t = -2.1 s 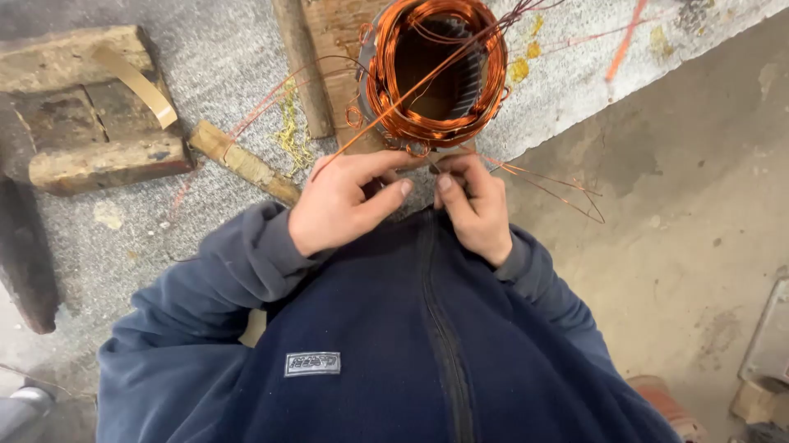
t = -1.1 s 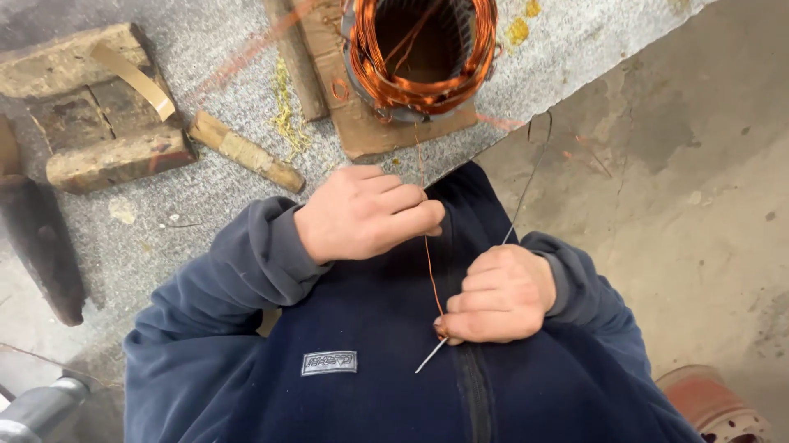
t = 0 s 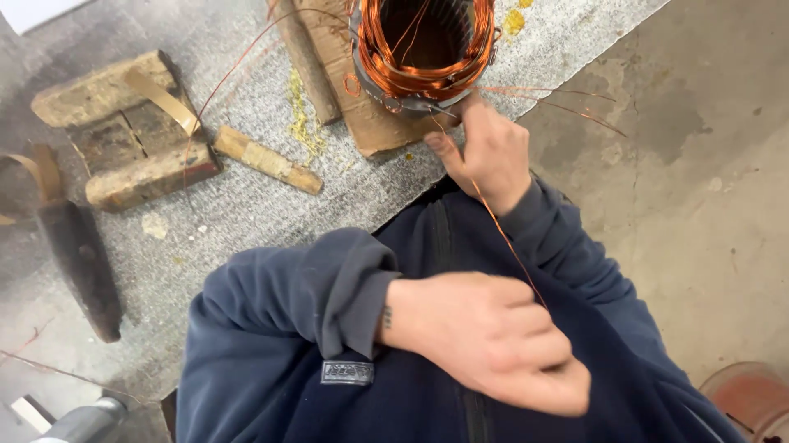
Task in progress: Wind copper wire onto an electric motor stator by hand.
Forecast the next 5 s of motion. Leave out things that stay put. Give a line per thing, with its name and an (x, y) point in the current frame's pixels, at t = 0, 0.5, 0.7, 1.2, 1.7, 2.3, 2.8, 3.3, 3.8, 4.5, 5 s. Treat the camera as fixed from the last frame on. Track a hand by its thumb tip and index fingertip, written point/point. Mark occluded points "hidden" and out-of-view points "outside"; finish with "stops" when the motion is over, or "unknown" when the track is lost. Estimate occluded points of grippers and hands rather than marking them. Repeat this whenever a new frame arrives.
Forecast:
motor stator with copper windings: (423, 34) (423, 34) (423, 34) (429, 71) (427, 63) (433, 47) (422, 66) (420, 69) (421, 65) (415, 62) (413, 62)
thin metal wire hook: (451, 114) (470, 132) hidden hidden hidden (489, 101) (494, 106) (509, 136) (654, 234) (493, 97) (481, 92)
left hand: (557, 343)/(555, 353) (487, 319)/(533, 349) (373, 147)/(376, 143) (383, 149)/(356, 76) (351, 148)/(354, 97) (425, 136)/(360, 2) (442, 150)/(352, 56) (435, 150)/(350, 55) (437, 150)/(347, 52) (428, 148)/(340, 54) (426, 146)/(341, 49)
right hand: (431, 127)/(456, 114) (460, 136)/(480, 134) (471, 139)/(499, 106) (456, 141)/(510, 59) (523, 128)/(515, 121) (487, 105)/(490, 118) (492, 106)/(491, 114) (531, 141)/(517, 156) (721, 298)/(697, 298) (506, 101)/(494, 113) (487, 97)/(471, 108)

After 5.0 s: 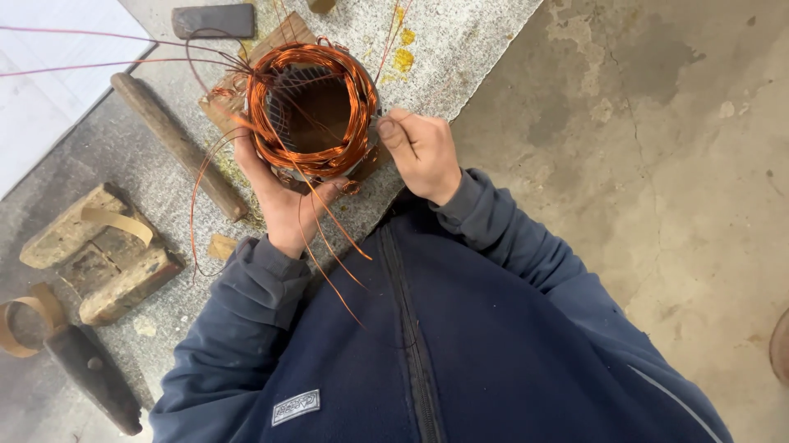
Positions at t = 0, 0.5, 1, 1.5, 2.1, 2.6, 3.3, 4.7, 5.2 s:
motor stator with copper windings: (312, 111) (316, 111) (319, 119) (316, 120) (312, 128) (315, 124) stops
thin metal wire hook: (380, 117) (704, 207) (567, 183) (381, 150) (647, 201) (385, 151) hidden (380, 132) (490, 199)
left hand: (344, 183)/(239, 125) (346, 185)/(238, 130) (352, 187)/(243, 133) (346, 188)/(239, 135) (344, 199)/(236, 143) (352, 192)/(240, 141) (350, 195)/(244, 133) stops
right hand: (380, 123)/(383, 131) outside (402, 174)/(415, 191) (392, 158)/(394, 177) (760, 241)/(747, 248) (368, 163)/(386, 147) (400, 149)/(404, 175) (374, 139)/(390, 145) (518, 194)/(532, 205)

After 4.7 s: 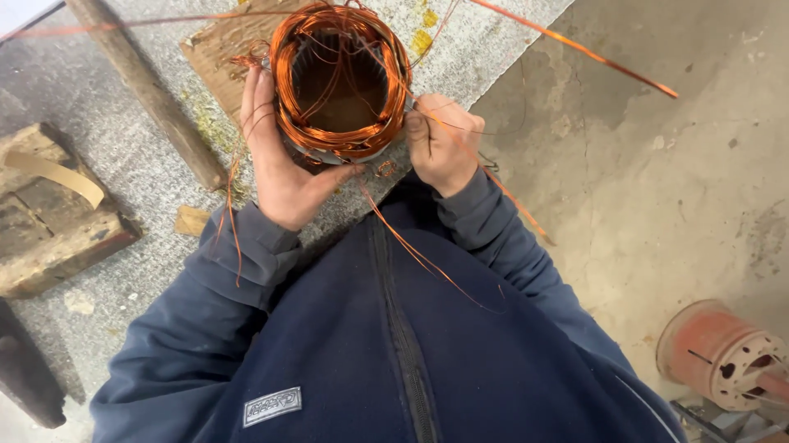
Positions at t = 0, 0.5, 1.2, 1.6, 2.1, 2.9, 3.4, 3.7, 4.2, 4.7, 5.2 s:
thin metal wire hook: (413, 102) (498, 188) (424, 136) (407, 127) hidden hidden hidden (490, 134) (587, 211) (554, 193) (526, 178)
left hand: (359, 164)/(262, 75) (359, 164)/(259, 79) (357, 172)/(262, 81) (357, 179)/(260, 88) (356, 179)/(261, 88) (362, 162)/(263, 83) (349, 166)/(264, 88) (347, 164)/(254, 83) (346, 166)/(254, 89) (352, 171)/(269, 90) (354, 173)/(267, 92)
right hand: (409, 108)/(417, 118) (530, 186)/(536, 199) (409, 141)/(433, 132) (391, 135)/(432, 114) (412, 129)/(435, 135) (465, 177)/(465, 190) (413, 126)/(427, 117) (514, 113)/(518, 120) (617, 241)/(633, 234) (438, 161)/(455, 109) (474, 156)/(488, 155)

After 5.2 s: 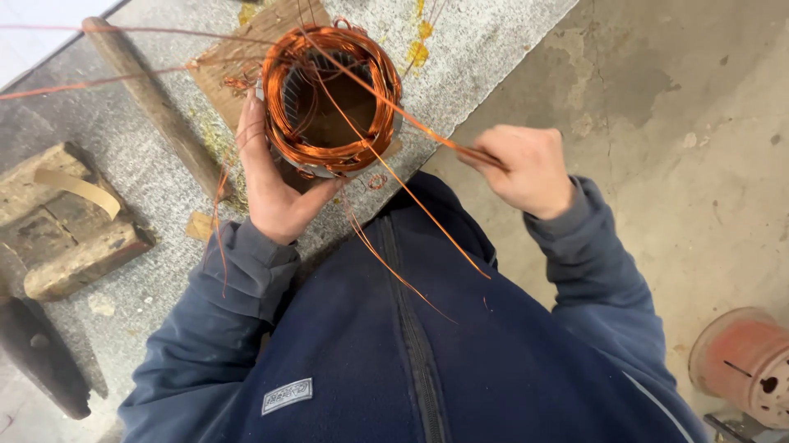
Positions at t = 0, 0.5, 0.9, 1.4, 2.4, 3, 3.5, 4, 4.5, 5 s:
motor stator with copper windings: (330, 100) (333, 102) (330, 102) (330, 101) (349, 97) (328, 105) (324, 98) stops
thin metal wire hook: (522, 176) (498, 164) (481, 165) (476, 171) hidden hidden (429, 155) (656, 188) (510, 255) (472, 223)
left hand: (345, 176)/(253, 102) (344, 177)/(255, 100) (341, 175)/(253, 102) (344, 178)/(254, 101) (312, 171)/(264, 116) (336, 255)/(312, 201) (302, 220)/(287, 191) (318, 205)/(318, 191) (429, 251)/(442, 204) (462, 261)/(455, 247)
right hand: (462, 156)/(475, 154) (495, 170)/(500, 170) (492, 157)/(493, 163) (491, 167)/(485, 164) (410, 180)/(412, 134) (433, 138)/(428, 128) (442, 158)/(427, 153) (773, 288)/(691, 251) (577, 218)/(553, 207) (488, 323)/(473, 313)

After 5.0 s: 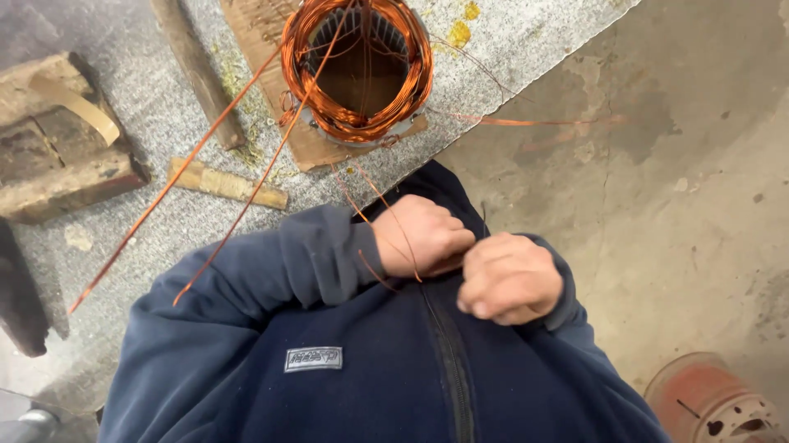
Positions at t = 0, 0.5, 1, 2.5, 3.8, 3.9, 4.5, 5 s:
motor stator with copper windings: (357, 65) (357, 65) (357, 65) (357, 65) (360, 77) (357, 82) (348, 79) (359, 84)
thin metal wire hook: (485, 221) (480, 215) (408, 147) (444, 169) (435, 164) (435, 164) (440, 176) (598, 263)
left hand: (461, 262)/(456, 247) (473, 247)/(481, 224) (369, 198)/(394, 172) (367, 181)/(385, 171) (361, 168)/(387, 146) (361, 169)/(385, 152) (358, 157)/(371, 153) (369, 161)/(386, 154)
right hand: (489, 321)/(474, 310) (499, 276)/(508, 273) (416, 148)/(428, 129) (430, 170)/(442, 172) (450, 184)/(457, 190) (427, 162)/(437, 162) (450, 184)/(454, 200) (744, 348)/(697, 302)

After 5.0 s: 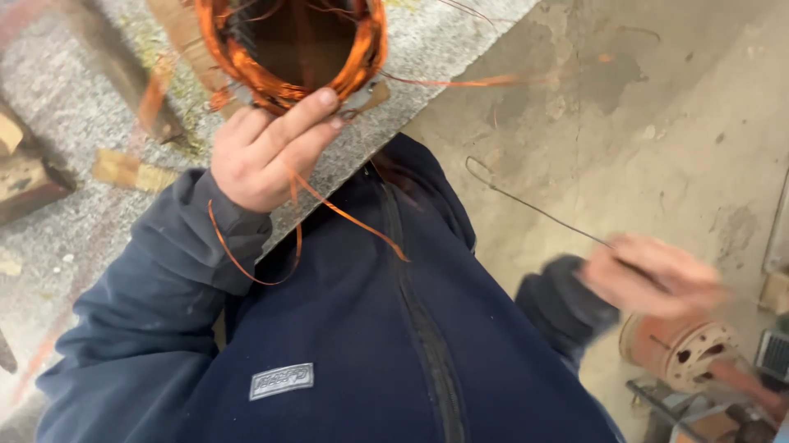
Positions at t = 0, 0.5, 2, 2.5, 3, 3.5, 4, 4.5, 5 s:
motor stator with copper windings: (291, 31) (293, 48) stops
thin metal wire hook: (567, 225) (409, 163) (397, 82) (398, 95) (379, 76) hidden hidden hidden hidden
left hand: (316, 128)/(334, 118) (270, 140)/(269, 131) (348, 226)/(367, 204) (335, 199)/(351, 186) (320, 197)/(336, 186) (324, 193)/(338, 183) (373, 258)/(392, 246) (364, 240)/(375, 231) (354, 235)/(363, 223)
right hand: (704, 300)/(661, 258) (416, 171)/(416, 172) (417, 89)/(407, 87) (420, 97)/(411, 101) (394, 85)/(382, 89) (465, 114)/(460, 98) (505, 183)/(498, 175) (364, 81)/(373, 72) (419, 111)/(410, 124)

